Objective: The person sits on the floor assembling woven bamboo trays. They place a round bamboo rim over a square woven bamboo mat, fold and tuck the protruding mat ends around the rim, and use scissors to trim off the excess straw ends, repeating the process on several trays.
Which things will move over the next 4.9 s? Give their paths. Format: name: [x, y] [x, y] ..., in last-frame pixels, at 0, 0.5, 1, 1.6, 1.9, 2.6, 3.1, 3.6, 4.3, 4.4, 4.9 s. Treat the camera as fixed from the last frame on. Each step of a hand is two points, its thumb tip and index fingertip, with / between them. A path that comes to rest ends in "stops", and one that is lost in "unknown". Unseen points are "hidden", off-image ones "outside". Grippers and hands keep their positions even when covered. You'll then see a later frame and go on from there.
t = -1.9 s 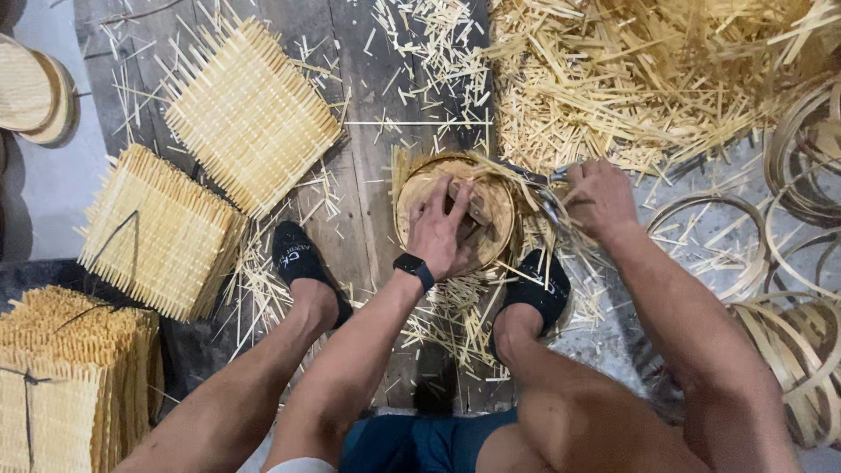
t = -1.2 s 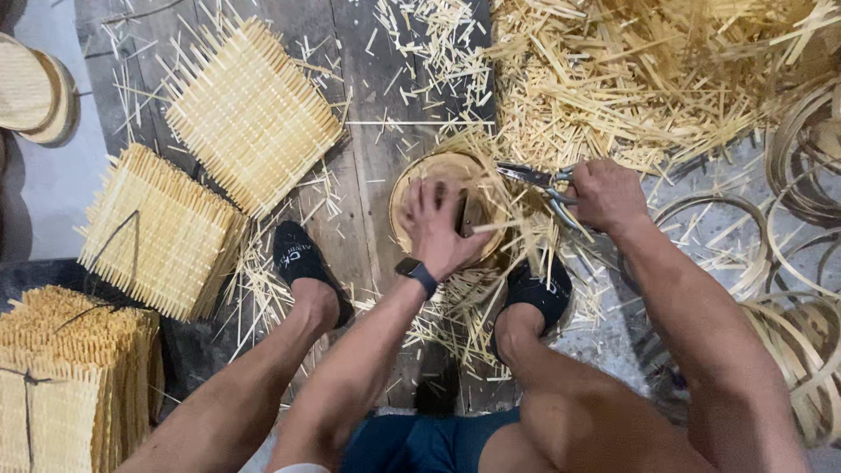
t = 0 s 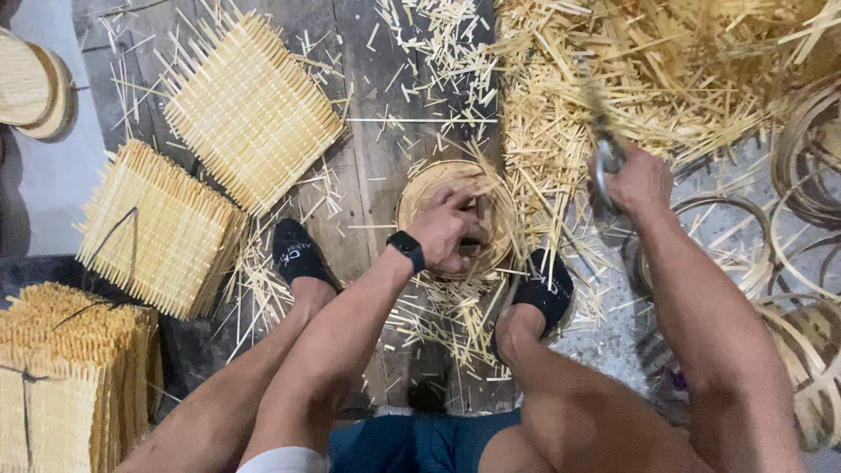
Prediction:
metal scissors: [603, 147] [589, 260] [638, 118] [600, 180] stops
round wooden mold with handle: [455, 218] [448, 217] [448, 219] [448, 219] [462, 226] [464, 220] [466, 214] [453, 205] [481, 180] [487, 180] [502, 169]
round woven bamboo tray: [455, 218] [447, 217] [448, 216] [448, 216] [463, 224] [463, 217] [465, 211] [445, 203] [463, 167] [471, 166] [495, 143]
left hand: [460, 265]/[482, 244] [472, 227]/[444, 184] [440, 108]/[381, 105] [431, 152]/[420, 155] [470, 162]/[458, 161] [415, 206]/[408, 204] [440, 255]/[446, 251] [423, 235]/[425, 223] [453, 197]/[440, 176] [456, 198]/[445, 175] [467, 160]/[464, 138]
right hand: [593, 168]/[613, 168] [597, 277]/[617, 275] [624, 111]/[647, 116] [518, 208]/[520, 196] [508, 210]/[512, 209] [516, 227]/[513, 232] [513, 240]/[512, 246] [481, 269]/[487, 171] [469, 213]/[507, 156] [473, 210]/[514, 158] [483, 205]/[525, 146]

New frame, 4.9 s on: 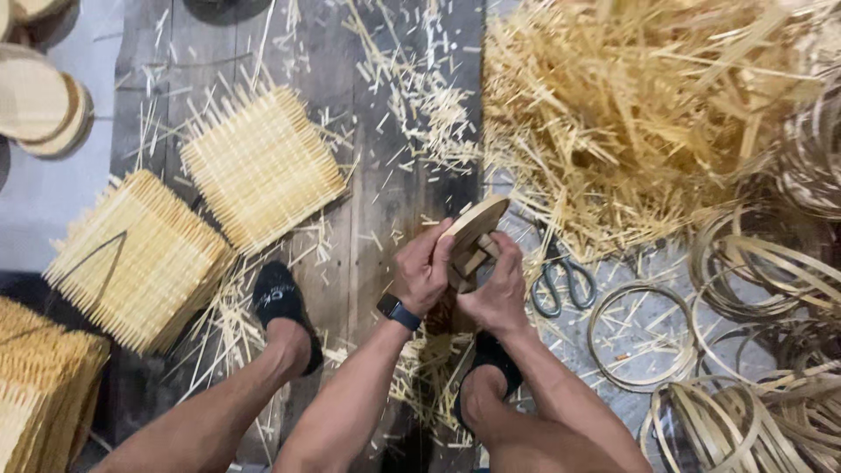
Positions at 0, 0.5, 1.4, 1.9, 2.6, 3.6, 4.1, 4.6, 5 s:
round wooden mold with handle: [477, 247] [468, 250] [511, 265] [420, 255] [424, 293] hidden hidden hidden hidden
round woven bamboo tray: [473, 226] [451, 239] outside outside outside outside outside outside hidden
woven bamboo mat: [263, 167] [263, 167] [263, 167] [263, 167] [391, 200] [401, 272] [415, 274] stops
round bamboo rim: [643, 336] [643, 336] [643, 336] [643, 336] [643, 336] [636, 352] [611, 281] [549, 338] [465, 460]
left hand: [448, 237]/[447, 219] [421, 224]/[427, 218] [420, 224]/[424, 238] [337, 217]/[321, 211] [377, 267]/[378, 270] [342, 280]/[322, 262] [503, 359]/[509, 318] [502, 325]/[519, 305] [448, 257]/[449, 344]
right hand: [457, 277]/[496, 232] [460, 291]/[501, 233] [538, 297]/[552, 248] [466, 280]/[456, 280] [512, 260]/[490, 259] [574, 354]/[593, 351] [702, 343]/[682, 337] [545, 294]/[565, 307] [459, 358]/[462, 344]

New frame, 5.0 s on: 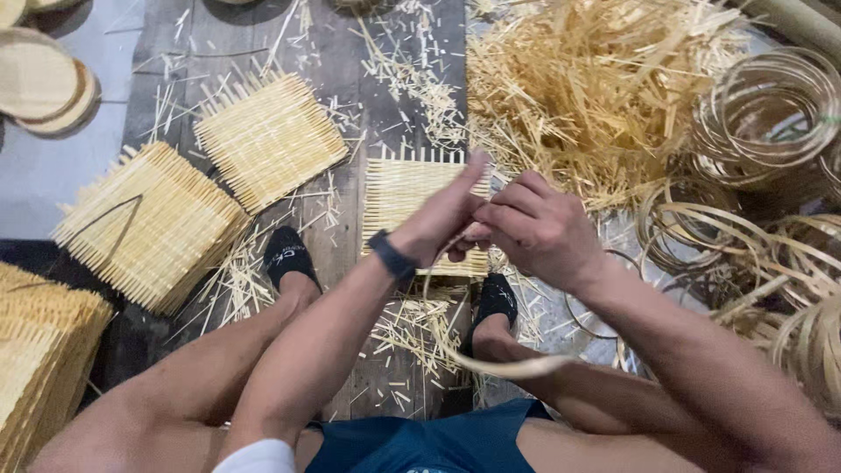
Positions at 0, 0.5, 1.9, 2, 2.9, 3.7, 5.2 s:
round bamboo rim: [493, 296] [482, 162] [424, 223] [424, 223] [420, 229] [420, 231] [425, 225]
left hand: [473, 155]/[472, 227] [387, 142]/[412, 157] [374, 229]/[367, 223] [373, 224]/[364, 215] [369, 239]/[362, 234] [365, 220]/[370, 227] [412, 193]/[410, 188]
right hand: [483, 229]/[486, 215] [572, 121]/[544, 140] [474, 219]/[479, 214] [473, 219]/[478, 214] [467, 223]/[471, 220] [473, 211]/[470, 215] [405, 277]/[394, 249]

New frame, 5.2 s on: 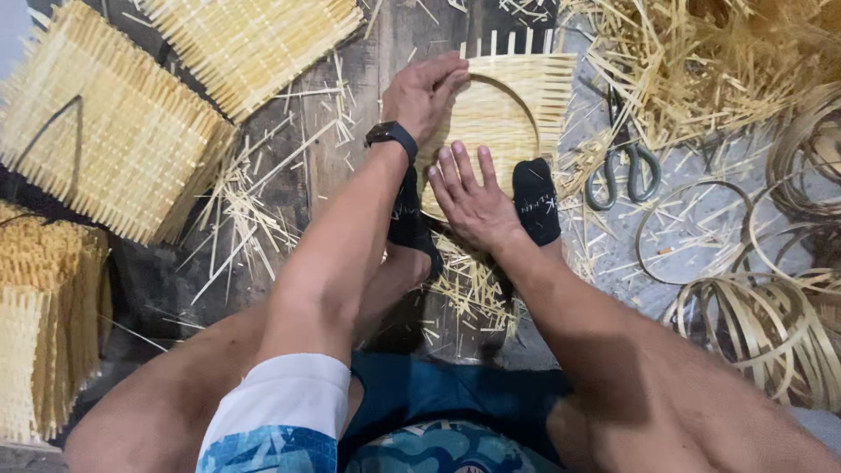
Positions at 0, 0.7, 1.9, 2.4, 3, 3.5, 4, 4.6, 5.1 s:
metal scissors: [620, 155] [620, 155] [609, 148] [597, 224] [583, 159] [577, 169] [555, 165] [562, 151] [556, 143]
round wooden mold with handle: hidden hidden [463, 137] [469, 146] [461, 153] [458, 151] [472, 165] [475, 162] [474, 156]
woven bamboo mat: [493, 131] [468, 151] [465, 137] [470, 146] [461, 153] [458, 151] [471, 166] [474, 162] [475, 156]
left hand: [463, 79]/[461, 68] [468, 65]/[453, 79] [465, 181]/[431, 125] [474, 176]/[490, 111] [470, 187]/[472, 115] [478, 183]/[438, 108] [495, 193]/[458, 122] [471, 201]/[490, 116] [501, 174]/[471, 100]
right hand: [444, 203]/[432, 165] [500, 77]/[494, 77] [593, 180]/[633, 153] [574, 252]/[581, 255] [553, 189]/[562, 197] [552, 190]/[569, 202] [562, 184]/[584, 171] [575, 162]/[593, 144] [568, 155]/[593, 132]

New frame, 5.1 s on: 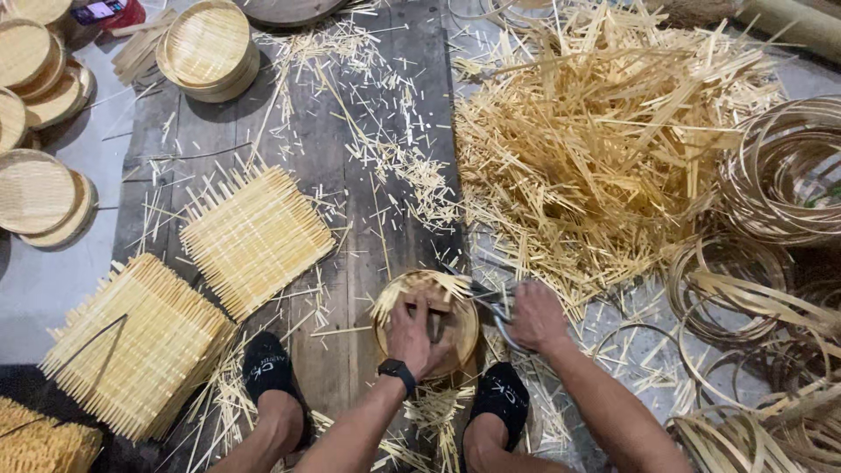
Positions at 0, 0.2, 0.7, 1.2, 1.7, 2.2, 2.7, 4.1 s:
metal scissors: [497, 306] [494, 308] [480, 309] [474, 307] [498, 309] [483, 312] [484, 308] [477, 310]
round wooden mold with handle: [427, 323] [427, 327] [429, 334] [429, 338] [423, 334] [420, 337] stops
woven bamboo mat: [427, 323] [427, 327] [429, 334] [429, 338] [423, 334] [420, 337] stops
left hand: [452, 336]/[417, 282] [445, 349]/[427, 290] [429, 360]/[444, 305] [464, 354]/[439, 307] [453, 358]/[437, 304] [442, 369]/[441, 314] [427, 367]/[419, 303] [405, 357]/[442, 338]
right hand: [506, 314]/[521, 294] [515, 311]/[521, 301] [501, 322]/[518, 300] [497, 323]/[510, 298] [512, 322]/[522, 310] [504, 321]/[515, 313] [500, 317]/[515, 306] [495, 315]/[507, 310]

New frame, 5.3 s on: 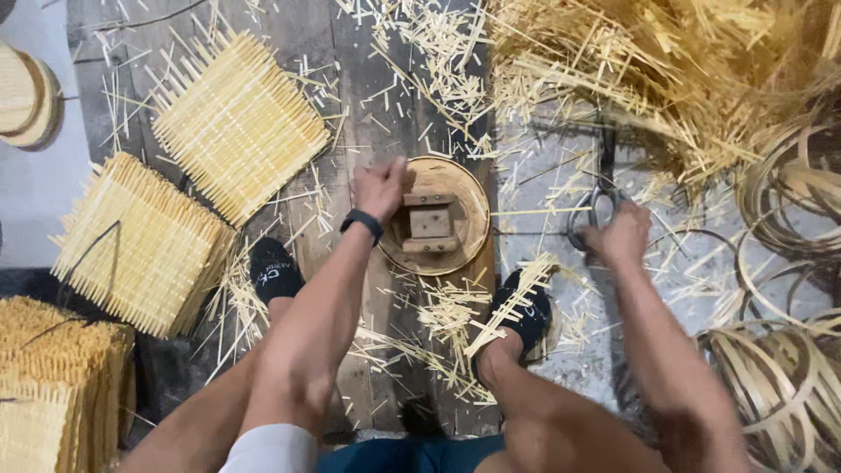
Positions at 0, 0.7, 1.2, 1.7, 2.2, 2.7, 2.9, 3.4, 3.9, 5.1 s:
round wooden mold with handle: [432, 218] [458, 239] [460, 232] [446, 224] [465, 218] [549, 227] [520, 223] [434, 200] [435, 201] hidden
woven bamboo mat: [432, 215] [457, 235] [459, 233] [444, 226] [446, 202] [395, 138] outside hidden hidden hidden
woven bamboo mat: [242, 126] [242, 126] [242, 126] [242, 126] [242, 126] [242, 126] [242, 126] [242, 126] [173, 93] [403, 217]
left hand: [404, 164]/[394, 163] [408, 181]/[404, 192] [406, 217]/[404, 218] [409, 257]/[414, 255] [417, 219]/[419, 196] [374, 187]/[367, 180] [402, 161]/[413, 168] [318, 170]/[289, 150] [181, 131]/[180, 125] [351, 237]/[330, 216]
right hand: [571, 219]/[606, 203] [508, 245]/[513, 237] [510, 253]/[503, 254] [488, 256]/[498, 251] [476, 231]/[464, 215] [589, 242]/[567, 212] [565, 238]/[538, 208] [474, 239]/[466, 241] [505, 247]/[493, 249] [597, 317]/[622, 316]

